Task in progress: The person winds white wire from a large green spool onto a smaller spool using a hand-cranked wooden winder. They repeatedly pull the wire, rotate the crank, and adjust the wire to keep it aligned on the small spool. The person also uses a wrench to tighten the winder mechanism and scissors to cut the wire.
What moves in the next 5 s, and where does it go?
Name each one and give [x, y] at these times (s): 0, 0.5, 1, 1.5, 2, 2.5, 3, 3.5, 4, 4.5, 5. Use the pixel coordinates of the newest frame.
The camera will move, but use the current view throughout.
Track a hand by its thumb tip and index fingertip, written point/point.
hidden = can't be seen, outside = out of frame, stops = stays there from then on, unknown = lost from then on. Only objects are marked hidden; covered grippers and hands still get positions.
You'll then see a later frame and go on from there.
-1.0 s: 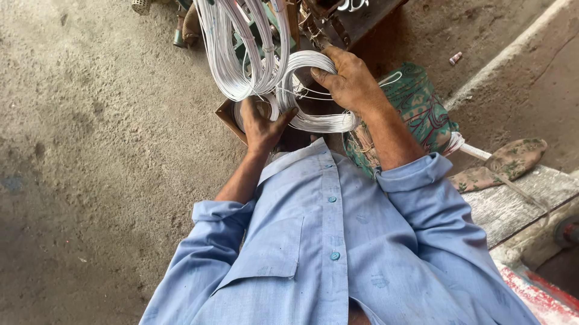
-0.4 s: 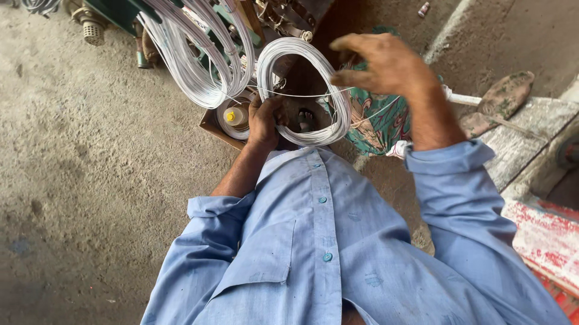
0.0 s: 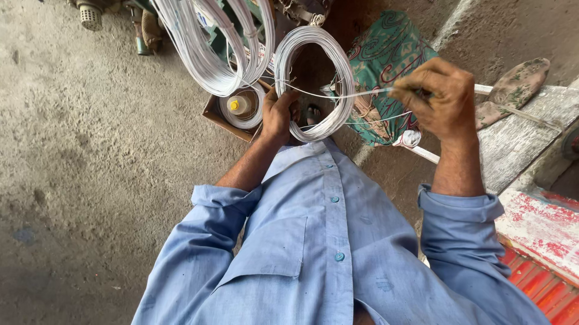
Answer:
small white wire coil: [314, 84] [337, 94] [356, 97] [366, 97] [367, 96] [357, 81] [336, 110] [323, 109] [315, 99] [315, 101] [353, 133]
bunch of large white wire coils: [217, 43] [217, 43] [217, 43] [217, 43] [217, 43] outside outside outside outside [149, 123] [294, 135]
left hand: [294, 92]/[293, 95] [322, 101]/[323, 101] [338, 103]/[338, 102] [351, 100]/[349, 100] [355, 101]/[355, 95] [195, 38]/[166, 24] outside outside outside [163, 8]/outside [335, 69]/[335, 49]
right hand: [393, 91]/[401, 83] [351, 69]/[366, 59] [382, 69]/[389, 57] [360, 64]/[368, 52] [377, 75]/[373, 38] [381, 47]/[389, 35] [367, 76]/[366, 63] [351, 84]/[346, 66] [329, 68]/[336, 51] [333, 81]/[338, 60] [382, 105]/[375, 84]

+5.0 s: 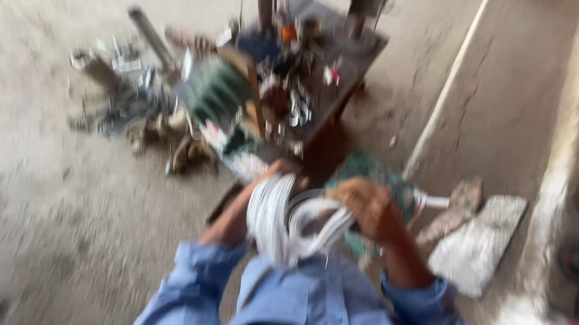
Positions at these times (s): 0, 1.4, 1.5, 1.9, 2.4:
small white wire coil: [321, 226] [389, 273] [384, 268] [381, 273] [417, 241]
bunch of large white wire coils: [271, 219] hidden hidden [341, 236] [411, 259]
left hand: [306, 181]/[306, 170] [394, 259]/[400, 241] [393, 262]/[400, 243] [402, 273]/[414, 253] [356, 214]/[371, 225]
right hand: [341, 204]/[333, 189] [390, 265]/[395, 238] [387, 266]/[393, 232] [403, 266]/[402, 246] [454, 249]/[471, 246]

